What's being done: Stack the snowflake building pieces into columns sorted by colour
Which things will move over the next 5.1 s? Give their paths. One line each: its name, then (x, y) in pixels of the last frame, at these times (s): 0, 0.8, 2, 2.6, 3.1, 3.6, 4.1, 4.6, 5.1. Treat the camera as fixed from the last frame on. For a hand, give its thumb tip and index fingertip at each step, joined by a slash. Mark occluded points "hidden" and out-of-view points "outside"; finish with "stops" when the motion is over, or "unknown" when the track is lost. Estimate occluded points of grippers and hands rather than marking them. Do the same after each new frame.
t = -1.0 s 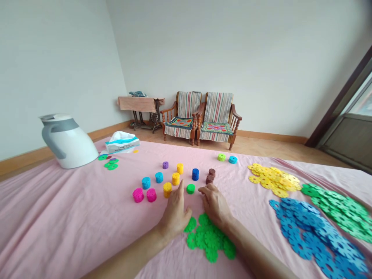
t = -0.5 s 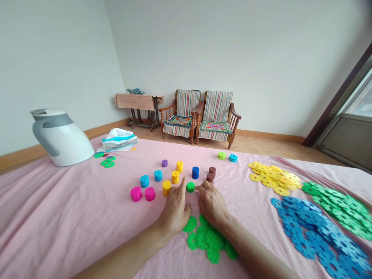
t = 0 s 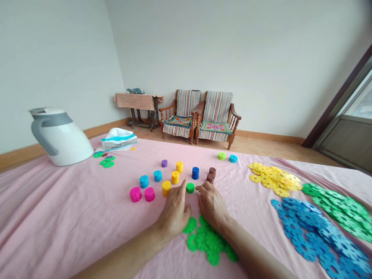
green snowflake piece: hidden (206, 216) (191, 197) (199, 185) (190, 185) (190, 185) (190, 185) (190, 185) hidden
green snowflake piece: hidden hidden hidden (205, 214) (205, 214) (205, 214) (205, 214) (202, 206) (191, 184)
left hand: (186, 205)/(189, 181) (185, 213)/(192, 215) (191, 194)/(190, 200) (187, 193)/(186, 199) (180, 202)/(184, 195) (180, 203)/(184, 196) stops
right hand: (204, 196)/(195, 191) (214, 222)/(202, 217) (194, 208)/(187, 194) (198, 192)/(198, 184) (190, 188)/(191, 182) (191, 190)/(191, 184) (213, 217)/(203, 211) (209, 211)/(201, 205) (193, 187)/(191, 181)

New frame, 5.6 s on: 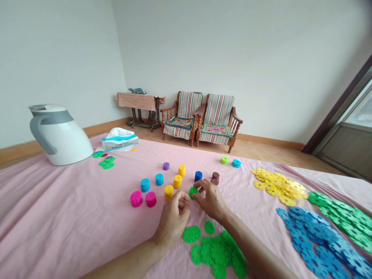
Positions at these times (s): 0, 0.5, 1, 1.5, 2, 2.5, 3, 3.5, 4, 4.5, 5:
green snowflake piece: (209, 227) (209, 227) (209, 227) (209, 227) (210, 226) (198, 205) (199, 187) (193, 189) stops
green snowflake piece: (189, 235) (189, 235) (189, 235) (189, 235) (189, 235) (189, 235) (189, 235) (189, 235) (189, 235) (190, 234) (197, 219)
left hand: (184, 210)/(190, 203) (184, 215)/(195, 208) (184, 213)/(195, 205) (183, 213)/(194, 204) (187, 214)/(194, 214) (196, 204)/(195, 212) (192, 197)/(190, 207) (193, 199)/(191, 210) (193, 202)/(192, 210) (189, 247)/(192, 230) (196, 223)/(202, 213)
right hand: (196, 194)/(194, 188) (203, 194)/(193, 183) (203, 194)/(192, 183) (203, 193)/(193, 183) (217, 235)/(209, 224) (203, 211)/(198, 202) (198, 192)/(198, 185) (193, 193)/(195, 187) (197, 190)/(197, 187) (216, 195)/(215, 200) (217, 198)/(215, 201)

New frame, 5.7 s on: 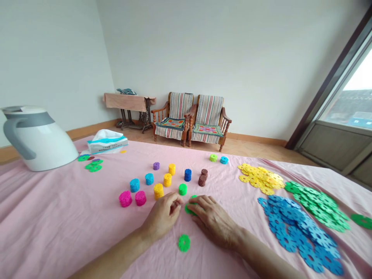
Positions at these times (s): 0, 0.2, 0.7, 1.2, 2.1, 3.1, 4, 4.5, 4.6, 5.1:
pile of green snowflake pieces: (196, 206) (199, 208) (207, 213) stops
green snowflake piece: (184, 243) (184, 243) (189, 227) (205, 231) stops
green snowflake piece: hidden hidden hidden hidden (214, 208) (183, 185) stops
green snowflake piece: hidden hidden hidden hidden hidden hidden (196, 196) (196, 196) (196, 197) (192, 185)
left hand: (179, 206)/(183, 207) (184, 220)/(185, 218) (183, 231)/(194, 226) (185, 214)/(192, 215) (185, 215)/(192, 218) (168, 211)/(174, 215) stops
right hand: (194, 217)/(186, 211) (200, 198)/(193, 194) (213, 188)/(210, 189) (211, 212)/(207, 202) (220, 214)/(209, 207) (183, 188)/(183, 183) (190, 184)/(189, 183) (207, 200)/(193, 196) (207, 201)/(193, 197) (194, 189)/(191, 186)

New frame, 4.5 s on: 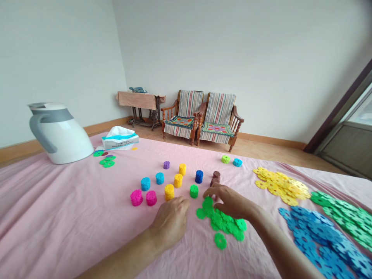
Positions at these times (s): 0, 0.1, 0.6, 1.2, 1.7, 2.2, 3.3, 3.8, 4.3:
green snowflake piece: (209, 201) (209, 201) (205, 188) (194, 186) (194, 187) (194, 187) (194, 187) (194, 187) hidden
green snowflake piece: hidden hidden hidden hidden hidden (215, 208) (195, 199) (200, 183) (194, 187)
left hand: (179, 214)/(185, 218) (179, 214)/(185, 218) (180, 213)/(186, 219) (180, 213)/(185, 218) (180, 213)/(186, 218) (179, 214)/(186, 219) (196, 199)/(191, 210) (193, 197)/(189, 209) (193, 200)/(190, 210)
right hand: (221, 206)/(205, 200) (221, 206)/(206, 201) (207, 193)/(204, 189) (194, 189)/(196, 185) (195, 191)/(195, 186) (215, 217)/(205, 205) (202, 207)/(194, 197) (198, 190)/(198, 182) (194, 191)/(195, 184)

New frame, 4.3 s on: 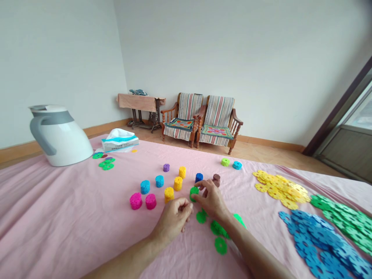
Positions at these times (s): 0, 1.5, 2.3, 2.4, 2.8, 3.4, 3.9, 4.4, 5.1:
green snowflake piece: (201, 216) (201, 222) (198, 221) (196, 216) (196, 189) stops
left hand: (193, 203)/(191, 214) (201, 226)/(201, 220) (196, 227)/(200, 221) (195, 223)/(198, 216) (197, 193)/(197, 189) (198, 191)/(199, 189) (197, 193)/(198, 190) (194, 200)/(201, 191) (195, 198)/(200, 196)
right hand: (194, 195)/(195, 187) (228, 194)/(225, 199) stops

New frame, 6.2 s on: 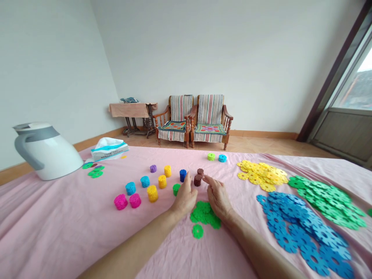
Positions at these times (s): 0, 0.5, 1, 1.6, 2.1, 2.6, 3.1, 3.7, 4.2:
green snowflake piece: hidden hidden hidden (192, 205) (177, 209) (170, 203) stops
left hand: (193, 192)/(191, 171) (194, 195)/(193, 171) (193, 194)/(192, 170) (192, 209)/(195, 210) (175, 212)/(181, 206) (170, 204)/(174, 199) (176, 194)/(181, 189) (177, 193)/(177, 193) (170, 201)/(173, 200)
right hand: (211, 188)/(202, 178) (209, 187)/(201, 178) (213, 183)/(208, 176) (217, 183)/(214, 179) (215, 183)/(212, 180) stops

